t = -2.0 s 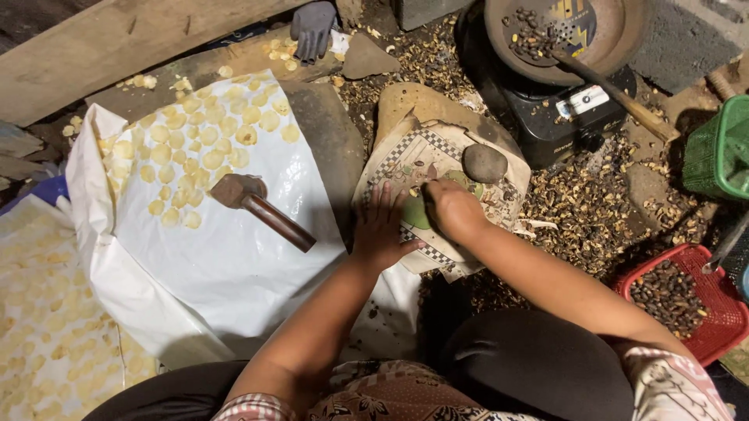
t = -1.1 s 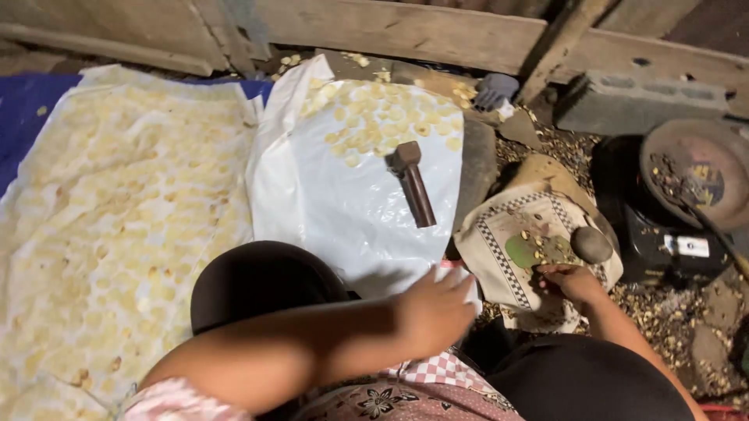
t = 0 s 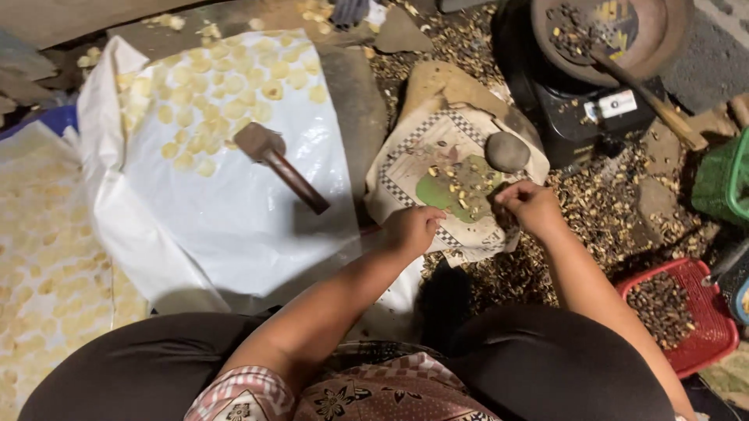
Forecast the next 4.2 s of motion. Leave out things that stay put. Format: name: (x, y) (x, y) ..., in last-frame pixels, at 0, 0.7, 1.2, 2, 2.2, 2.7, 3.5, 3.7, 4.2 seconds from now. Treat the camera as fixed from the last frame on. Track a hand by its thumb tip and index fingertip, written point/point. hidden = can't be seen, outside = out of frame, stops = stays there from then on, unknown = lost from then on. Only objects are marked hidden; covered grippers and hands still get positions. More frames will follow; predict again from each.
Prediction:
metal mallet with brown handle: (276, 161) (276, 161) (276, 161) (276, 161) (276, 161) (276, 161) (276, 161) (276, 161) (262, 184)
handful of roasted seeds: (454, 187) (454, 187) (454, 187) hidden hidden hidden (447, 209) (349, 194) (119, 159)
left hand: (434, 222)/(442, 218) (439, 217)/(439, 210) (442, 217)/(433, 211) (426, 194)/(434, 178) (433, 204)/(443, 182) (424, 189)/(427, 195) (440, 195)/(457, 193) (402, 190)/(411, 185) (131, 132)/(140, 147)
right hand: (501, 202)/(499, 199) (465, 211)/(462, 205) (492, 197)/(486, 196) (458, 186)/(453, 177) (456, 182)/(453, 175) (454, 212)/(453, 206) (483, 192)/(470, 183) (491, 164)/(487, 151) (280, 195)/(294, 175)

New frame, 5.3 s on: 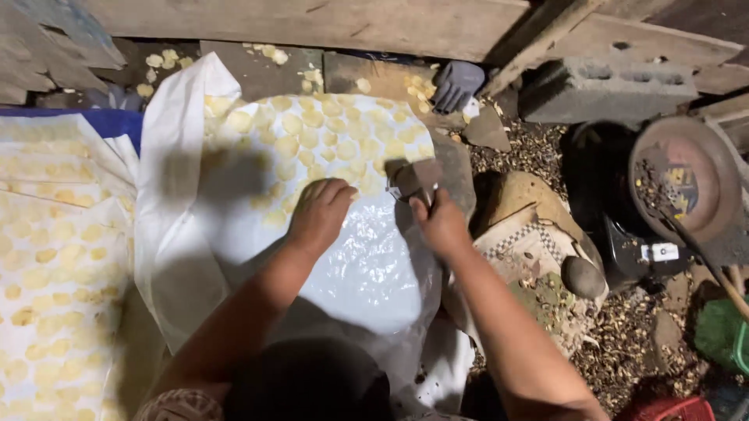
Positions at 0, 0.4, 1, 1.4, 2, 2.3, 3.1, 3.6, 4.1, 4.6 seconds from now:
metal mallet with brown handle: (421, 189) (420, 189) (410, 206) (428, 198) (401, 216) (410, 201) (389, 215) (392, 221) (393, 230) (393, 209)
left hand: (353, 200)/(354, 192) (344, 201)/(344, 199) (360, 201)/(362, 182) (330, 206)/(335, 199) (354, 212)/(353, 194) (328, 211)/(326, 204) (331, 210)/(327, 200) (333, 217)/(327, 215) (336, 222)/(337, 215) (310, 217)/(308, 209)
right hand: (415, 205)/(435, 205) (410, 202)/(430, 204) (401, 221)/(419, 222) (405, 214)/(425, 215) (401, 236)/(422, 229) (401, 219)/(421, 220) (379, 236)/(399, 233) (383, 241)/(406, 234) (379, 254)/(396, 244) (377, 226)/(399, 223)

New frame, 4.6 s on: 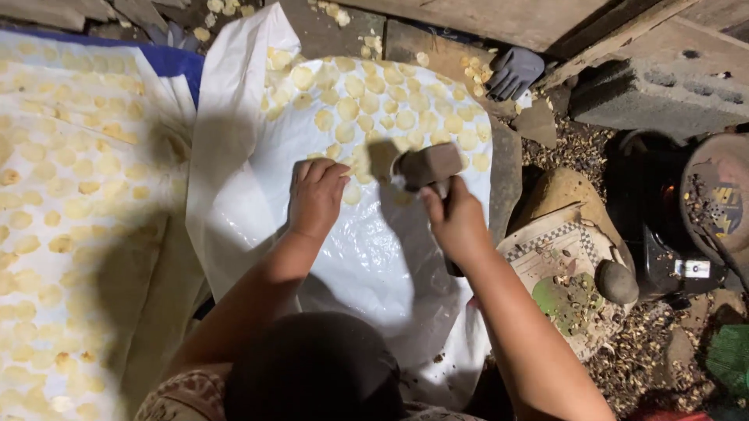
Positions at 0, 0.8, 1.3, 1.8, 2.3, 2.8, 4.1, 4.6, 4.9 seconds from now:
metal mallet with brown handle: (433, 177) (471, 192) (407, 167) (401, 174) (418, 240) (418, 218) (388, 220) stops
long wooden spatula: (728, 253) (728, 253) (728, 253) (728, 253) (728, 253) (728, 253) outside (730, 284) (733, 290)
left hand: (351, 174)/(350, 166) (363, 186)/(363, 161) (334, 173)/(323, 146) (333, 171)/(322, 142) (336, 158)/(328, 131) (393, 158)/(385, 109) (444, 346)/(456, 302) (434, 333)/(439, 292) (415, 308)/(428, 286)
right hand: (423, 190)/(442, 191) (431, 203)/(428, 183) (387, 193)/(414, 193) (386, 197)/(411, 191) (418, 258)/(435, 250) (430, 244)/(449, 237) outside (717, 303)/(710, 297) (724, 310)/(713, 308)

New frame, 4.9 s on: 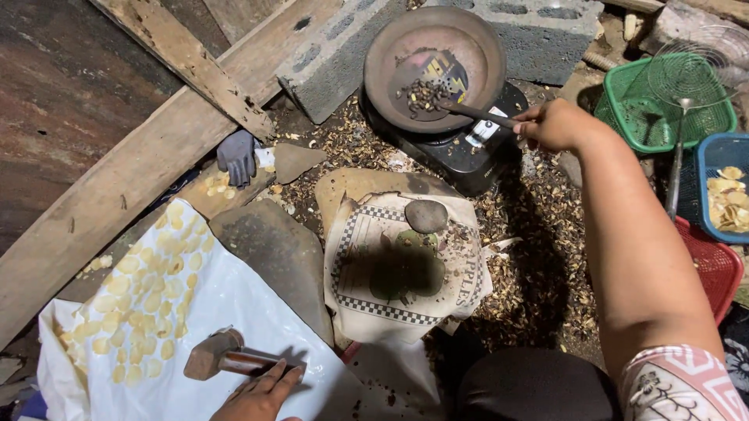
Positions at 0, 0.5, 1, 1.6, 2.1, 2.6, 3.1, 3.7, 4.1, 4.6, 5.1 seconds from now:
round grey stone: (426, 215) (426, 215) (426, 215) (406, 208) (408, 235) (382, 248) (384, 253) (377, 248) (361, 254) (371, 250) (370, 242)
handful of roasted seeds: (423, 97) (418, 94) (415, 91) (386, 175) (357, 260) (363, 259) (369, 259) (368, 260) (368, 262) (367, 263) hidden
right hand: (515, 130)/(517, 131) (414, 94)/(440, 75) (416, 97)/(418, 91) (412, 227)/(401, 195) (403, 252)/(404, 225) (384, 261)/(379, 235) (389, 267)/(382, 240) (382, 265)/(374, 240) (365, 265)/(354, 243) (376, 266)/(366, 241) (373, 254)/(367, 230)

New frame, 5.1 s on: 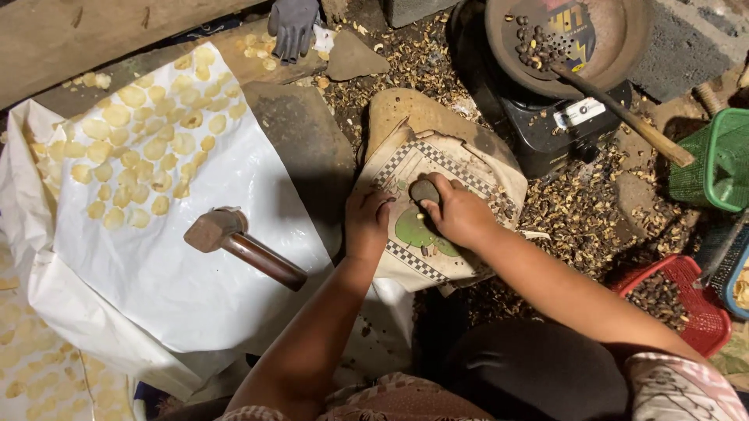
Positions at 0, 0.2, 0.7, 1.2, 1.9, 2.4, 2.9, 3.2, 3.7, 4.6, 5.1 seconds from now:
round grey stone: (425, 193) (415, 193) (418, 193) (402, 196) (443, 169) (456, 169) stops
handful of roasted seeds: hidden hidden hidden hidden (428, 213) (428, 213) (428, 213) (428, 213) (428, 213) (429, 224) (280, 182)
left hand: (392, 203)/(391, 196) (396, 203)/(387, 192) (409, 217)/(384, 188) (413, 229)/(381, 186) (409, 214)/(404, 193) (408, 197)/(406, 199) (411, 209)/(407, 208) (403, 208)/(405, 207) (415, 203)/(418, 204) (416, 209)/(437, 207) (276, 170)/(299, 163)
right hand: (427, 206)/(429, 180) (419, 207)/(419, 180) (419, 208)/(422, 181) (401, 208)/(393, 186) (445, 192)/(435, 165) (457, 225)/(459, 219) (467, 231)/(470, 222) (468, 237)/(471, 225) (461, 220)/(455, 204) (459, 208)/(453, 209) (455, 190)/(457, 172)

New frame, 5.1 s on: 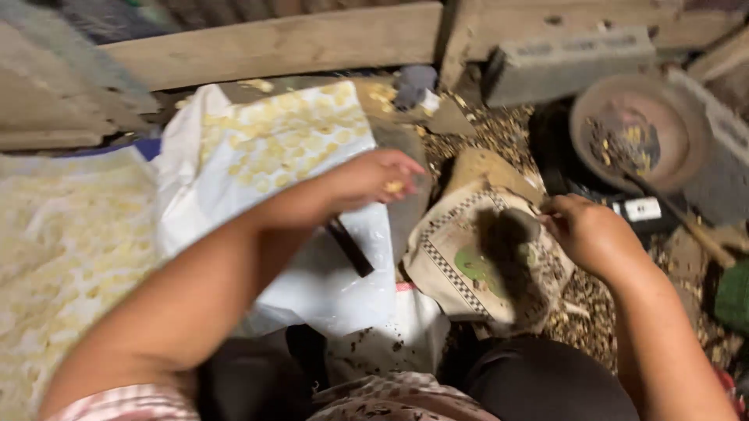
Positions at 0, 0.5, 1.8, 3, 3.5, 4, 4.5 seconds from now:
metal mallet with brown handle: (346, 243) (317, 224) (352, 130) (339, 156) (321, 172) (323, 166) (324, 158)
handful of roasted seeds: (394, 186) (231, 191) (305, 178) (299, 183) hidden hidden hidden
left hand: (405, 172)/(419, 174) (223, 165)/(236, 159) (305, 178)/(300, 170) (294, 182)/(291, 178) (296, 178)/(296, 173) (274, 193)/(277, 188) (306, 196)/(299, 179)
right hand: (540, 228)/(543, 215) (316, 240)/(333, 229) (349, 149)/(371, 147) (335, 171)/(358, 170) (329, 185)/(346, 182) (322, 181)/(344, 176) (317, 179)/(330, 186)

